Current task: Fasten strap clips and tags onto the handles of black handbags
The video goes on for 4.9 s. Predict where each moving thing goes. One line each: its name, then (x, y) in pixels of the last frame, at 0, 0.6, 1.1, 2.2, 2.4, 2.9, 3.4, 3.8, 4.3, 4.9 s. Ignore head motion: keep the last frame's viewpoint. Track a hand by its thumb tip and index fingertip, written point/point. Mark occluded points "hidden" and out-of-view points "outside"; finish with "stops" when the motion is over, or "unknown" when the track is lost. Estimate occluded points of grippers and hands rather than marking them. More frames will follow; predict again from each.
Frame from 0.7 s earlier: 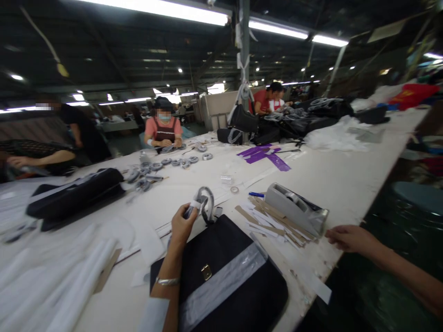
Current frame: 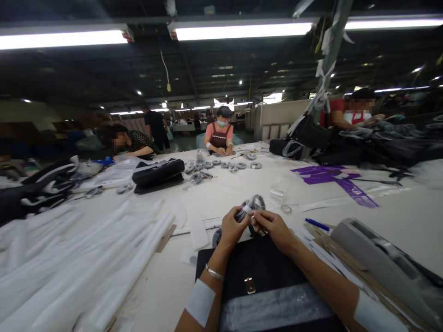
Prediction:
black handbag: (263, 286) (263, 286) (263, 286) (263, 286) (263, 286) (263, 286) (263, 286) (263, 286) (263, 286) (267, 317)
coiled plastic-wrapped strap: (249, 211) (246, 210) (248, 211) (252, 213) (250, 211) (231, 212) (232, 212) (232, 212) (231, 211) (243, 216)
left hand: (248, 215)/(245, 210) (247, 216)/(245, 209) (248, 218)/(246, 210) (252, 219)/(252, 216) (244, 212)/(244, 206) (226, 210)/(227, 200) (226, 215)/(225, 205) (230, 224)/(226, 208) (220, 220)/(222, 206) (242, 220)/(244, 212)
right hand: (256, 214)/(249, 215) (249, 211)/(250, 219) (251, 219)/(251, 222) (254, 214)/(250, 216) (249, 208)/(249, 210) (248, 214)/(244, 208) (253, 221)/(249, 210) (247, 220)/(240, 203) (240, 218)/(230, 213) (242, 243)/(234, 239)

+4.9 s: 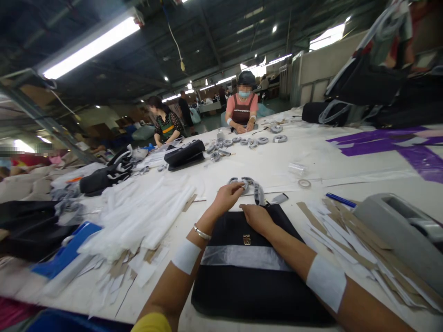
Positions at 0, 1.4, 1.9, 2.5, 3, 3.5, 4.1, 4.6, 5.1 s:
coiled plastic-wrapped strap: (244, 186) (233, 190) stops
small white paper strip: hidden hidden (164, 229) (204, 200) (218, 193) (224, 205) (226, 204) (219, 200) (226, 203)
left hand: (242, 189)/(246, 184) (165, 238)/(165, 239) (164, 227)/(164, 228) (204, 191)/(204, 185) (212, 185)/(215, 184) (228, 205)/(230, 205) (222, 204)/(222, 204) (215, 202)/(213, 190) (232, 211)/(229, 186)
right hand: (245, 209)/(240, 206) (217, 209)/(213, 209) (217, 211)/(213, 212) (211, 212)/(208, 195) (233, 186)/(231, 188) (234, 193)/(234, 197) (231, 196)/(232, 198) (235, 198)/(236, 197) (226, 201)/(228, 198)

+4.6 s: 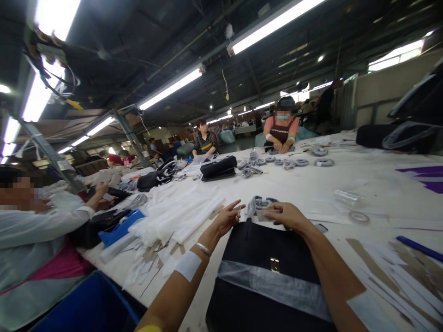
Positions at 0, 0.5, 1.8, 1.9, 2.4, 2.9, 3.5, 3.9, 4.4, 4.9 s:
black handbag: (270, 279) (270, 279) (270, 279) (270, 279) (270, 279) (270, 279) (270, 279) (270, 279) (270, 279) (288, 299)
white foam strip: hidden hidden hidden hidden (235, 210) (237, 196) (270, 205) (275, 202) (311, 198) (400, 220)
small white paper strip: (246, 212) (254, 215) (211, 219) (201, 225) hidden hidden hidden hidden hidden hidden
left hand: (242, 212)/(241, 201) (259, 224)/(259, 198) (210, 226)/(212, 220) (201, 228)/(204, 225) (228, 205)/(230, 204) (242, 195)/(235, 186) (264, 214)/(262, 199) (273, 237)/(271, 226) (298, 232)/(300, 218) (324, 234)/(322, 229)
right hand: (264, 213)/(265, 212) (254, 213)/(256, 211) unknown

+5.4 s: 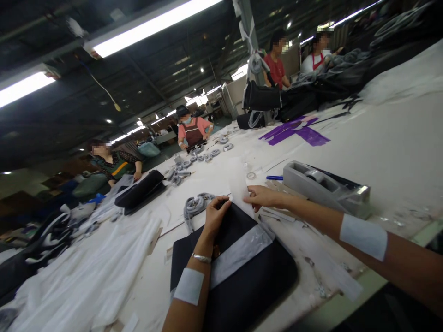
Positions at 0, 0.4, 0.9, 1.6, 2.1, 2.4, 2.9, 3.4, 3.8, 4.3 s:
black handbag: (232, 267) (231, 266) (221, 265) stops
white foam strip: (240, 187) (240, 191) (238, 194) (245, 205) (247, 206) (246, 205) (248, 205) (247, 205) stops
right hand: (242, 202)/(243, 199) (244, 212)/(251, 210) (247, 219)/(250, 217) (275, 229)/(274, 227) (285, 218)/(284, 219) (284, 216)/(286, 218) (278, 221)/(269, 206) (277, 246)/(264, 225) (288, 253)/(278, 249) (267, 251)/(264, 249)

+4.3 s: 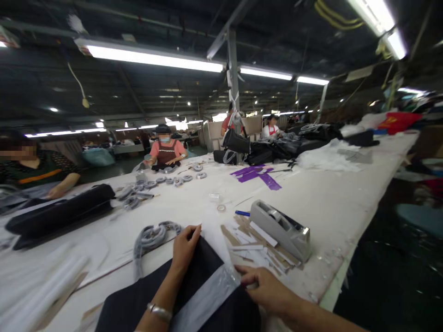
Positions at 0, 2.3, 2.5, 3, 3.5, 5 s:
black handbag: (190, 297) (180, 269) (178, 296) (176, 300) (173, 302) (163, 296)
left hand: (201, 226)/(203, 231) (204, 232)/(205, 229) (204, 233)/(203, 229) (207, 235)/(208, 229) (201, 233)/(203, 228) (198, 225)/(204, 222)
right hand: (237, 294)/(232, 293) (231, 285)/(246, 295) (232, 282)/(243, 289) (231, 287)/(238, 299) (247, 287)/(258, 290) (201, 253)/(211, 263)

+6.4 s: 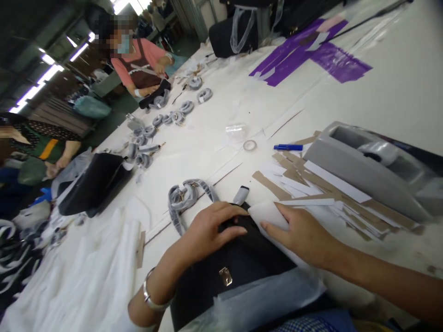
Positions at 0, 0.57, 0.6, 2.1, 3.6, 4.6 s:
black handbag: (239, 272) (231, 266) (231, 266) (241, 328) outside outside
white foam strip: (273, 224) (276, 230) (276, 231) (317, 284) (298, 288) (267, 288)
left hand: (246, 232)/(251, 217) (249, 244)/(251, 233) (248, 243)/(250, 234) (286, 264)/(285, 249) (273, 250)/(271, 243) (260, 305)/(265, 271)
right hand: (263, 222)/(264, 222) (270, 223)/(271, 223) (269, 223)/(271, 224) (317, 296)/(310, 289) (310, 322)/(294, 285) (283, 317)/(268, 285)

